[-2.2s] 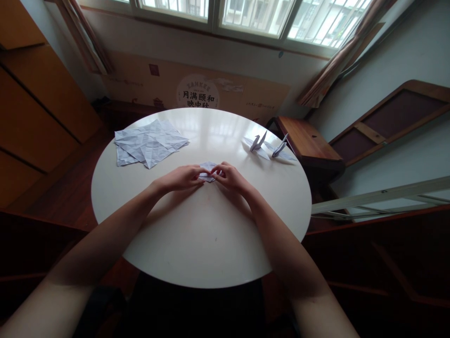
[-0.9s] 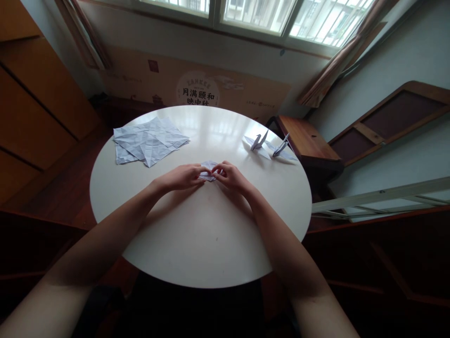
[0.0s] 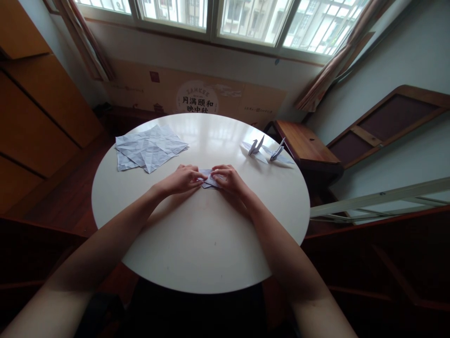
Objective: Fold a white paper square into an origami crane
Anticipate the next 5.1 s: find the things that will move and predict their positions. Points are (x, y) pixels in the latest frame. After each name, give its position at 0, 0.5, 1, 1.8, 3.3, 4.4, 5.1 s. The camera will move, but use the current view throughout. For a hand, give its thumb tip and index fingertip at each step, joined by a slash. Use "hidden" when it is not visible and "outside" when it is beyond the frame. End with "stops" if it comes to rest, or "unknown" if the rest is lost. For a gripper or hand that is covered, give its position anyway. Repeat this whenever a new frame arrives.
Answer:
right hand: (214, 177)/(209, 177) (211, 178)/(211, 184) (206, 187)/(206, 184) (211, 178)/(213, 184) stops

